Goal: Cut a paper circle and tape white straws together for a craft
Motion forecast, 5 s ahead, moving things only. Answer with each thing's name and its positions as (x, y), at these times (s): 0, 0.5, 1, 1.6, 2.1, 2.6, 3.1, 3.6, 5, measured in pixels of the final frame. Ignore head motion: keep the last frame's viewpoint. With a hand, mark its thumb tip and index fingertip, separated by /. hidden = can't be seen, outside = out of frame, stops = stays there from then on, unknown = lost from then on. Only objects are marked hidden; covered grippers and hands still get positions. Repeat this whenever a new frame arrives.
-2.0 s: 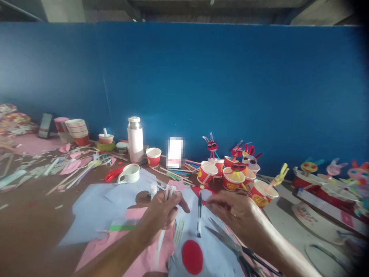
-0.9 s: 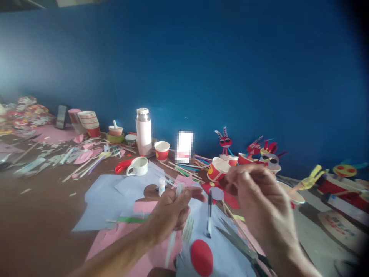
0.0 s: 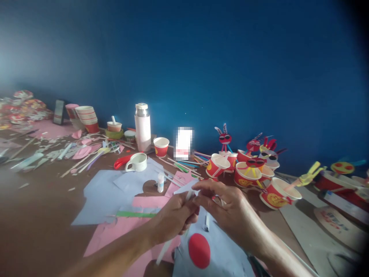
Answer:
bundle of white straws: (175, 225) (189, 200) (190, 200) (191, 200) (194, 196) (196, 199) (196, 198) (192, 199) (183, 211)
left hand: (201, 195)/(195, 211) (202, 200)/(201, 208) (195, 203)/(201, 208) (189, 198)/(187, 215) (189, 195)/(187, 215) (191, 201)/(189, 212) (190, 199)/(190, 210) (189, 191)/(185, 211) (191, 191)/(191, 204)
right hand: (200, 198)/(192, 194) (197, 197)/(193, 194) (194, 196)/(190, 195) (195, 198)/(193, 198) (200, 198)/(196, 194) (207, 202)/(199, 192) (210, 205)/(199, 184) (203, 200)/(195, 186) (201, 198)/(198, 197)

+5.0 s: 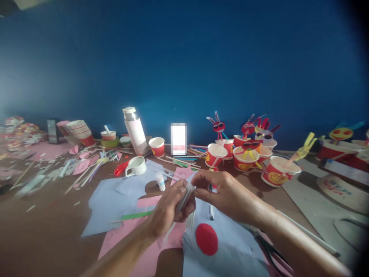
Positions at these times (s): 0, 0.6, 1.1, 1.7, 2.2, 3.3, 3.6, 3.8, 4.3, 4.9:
bundle of white straws: (181, 206) (186, 211) (185, 211) (185, 212) (185, 210) (190, 188) (189, 186) (189, 187) (187, 197) (185, 204)
left hand: (186, 186)/(189, 198) (193, 192)/(195, 206) (191, 191)/(195, 210) (191, 197)/(195, 211) (192, 192)/(190, 201) (196, 191)/(196, 183) (193, 187)/(196, 185) (192, 185)/(196, 192) (194, 186)/(196, 195) (193, 186)/(196, 196)
right hand: (196, 191)/(193, 190) (200, 196)/(190, 185) (200, 201)/(192, 196) (200, 205)/(191, 200) (200, 198)/(193, 197) (199, 184)/(194, 183) (201, 184)/(195, 189) (204, 180)/(194, 182) (205, 180)/(197, 184) (202, 181)/(194, 182)

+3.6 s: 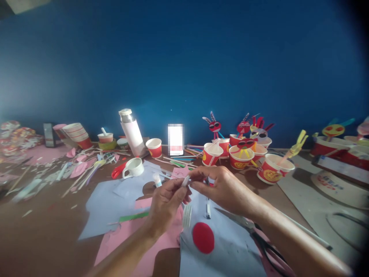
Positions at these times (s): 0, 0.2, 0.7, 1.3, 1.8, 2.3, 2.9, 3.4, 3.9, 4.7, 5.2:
bundle of white straws: (184, 186) (184, 187) (182, 197) (179, 204) (181, 206) (178, 209) (176, 226) (181, 228) (183, 215) (180, 209) (182, 210)
left hand: (187, 186)/(191, 185) (187, 185)/(191, 192) (188, 185)/(191, 194) (187, 186)/(191, 195) (186, 185)/(191, 195) (184, 183)/(187, 198) (184, 199)/(184, 212) (188, 200)/(199, 214) (193, 193)/(195, 193) (190, 187)/(190, 193) (188, 185)/(190, 198)
right hand: (195, 184)/(189, 189) (198, 179)/(189, 182) (199, 179)/(191, 183) (196, 180)/(189, 181) (196, 181)/(190, 184) (193, 182)/(189, 184) (192, 193)/(184, 191) (193, 199)/(194, 199) (191, 186)/(195, 190) (194, 184)/(190, 186) (195, 186)/(193, 186)

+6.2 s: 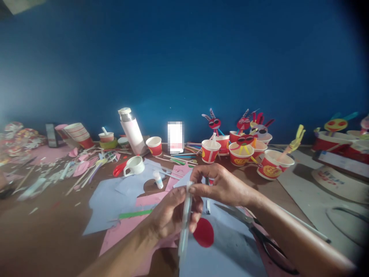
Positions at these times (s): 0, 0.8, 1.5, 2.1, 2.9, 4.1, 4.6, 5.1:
bundle of white straws: (185, 221) (184, 209) (181, 211) (177, 231) (182, 212) (188, 197) (189, 187) (199, 171)
left hand: (185, 188)/(197, 201) (191, 186)/(192, 194) (189, 184)/(191, 193) (188, 194)/(191, 207) (187, 188)/(199, 205) (196, 186)/(202, 196) (197, 185)/(202, 193) (191, 189)/(192, 179)
right hand: (189, 191)/(193, 191) (191, 182)/(192, 185) (194, 181)/(194, 186) (189, 189)/(182, 178) (192, 173)/(194, 189) (197, 174)/(199, 182) (200, 166)/(200, 174) (207, 156)/(210, 169)

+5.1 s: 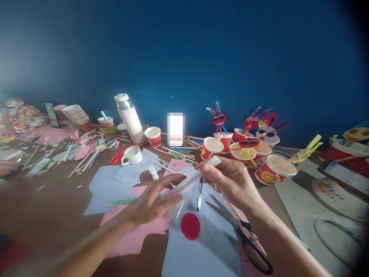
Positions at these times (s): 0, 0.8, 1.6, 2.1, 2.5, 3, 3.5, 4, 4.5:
bundle of white straws: (191, 180) (216, 159) (208, 188) (200, 192) (197, 195) (199, 189) (192, 186) (191, 186) (209, 198)
roll of clear tape: (177, 209) hidden (173, 182) (175, 183) (174, 183) (174, 186) (172, 183) (170, 181) (175, 180)
right hand: (202, 166)/(203, 179) (236, 144)/(231, 157) (187, 170)/(189, 181) (182, 190)/(186, 191) (179, 186)/(180, 189) (180, 185)/(185, 190) (178, 193)/(181, 195) (179, 188)/(177, 189) (183, 185)/(186, 188)

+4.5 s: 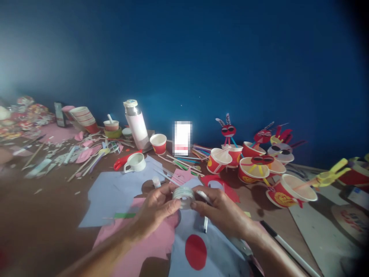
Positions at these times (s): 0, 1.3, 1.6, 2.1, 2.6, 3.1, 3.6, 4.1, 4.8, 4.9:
bundle of white straws: (222, 223) (221, 218) (217, 216) (214, 211) (207, 211) (216, 209) (215, 212) (210, 213) stops
roll of clear tape: (183, 198) (185, 199) (183, 203) (182, 209) (183, 210) (184, 203) (185, 199) (184, 208) stops
left hand: (181, 200)/(184, 193) (177, 206)/(183, 208) (175, 204)/(181, 209) (173, 207)/(185, 208) (176, 211)/(186, 213) (174, 210)/(187, 207) (177, 195)/(184, 201) (179, 200)/(184, 208) (183, 213)/(190, 214) (182, 211)/(188, 213)
right hand: (191, 204)/(195, 208) (193, 200)/(193, 206) (192, 205)/(189, 207) (187, 214)/(187, 211) (188, 217)/(180, 209) (192, 201)/(187, 197) (194, 195)/(184, 191) (191, 205)/(185, 207) (191, 204)/(188, 211) (190, 204)/(186, 212)

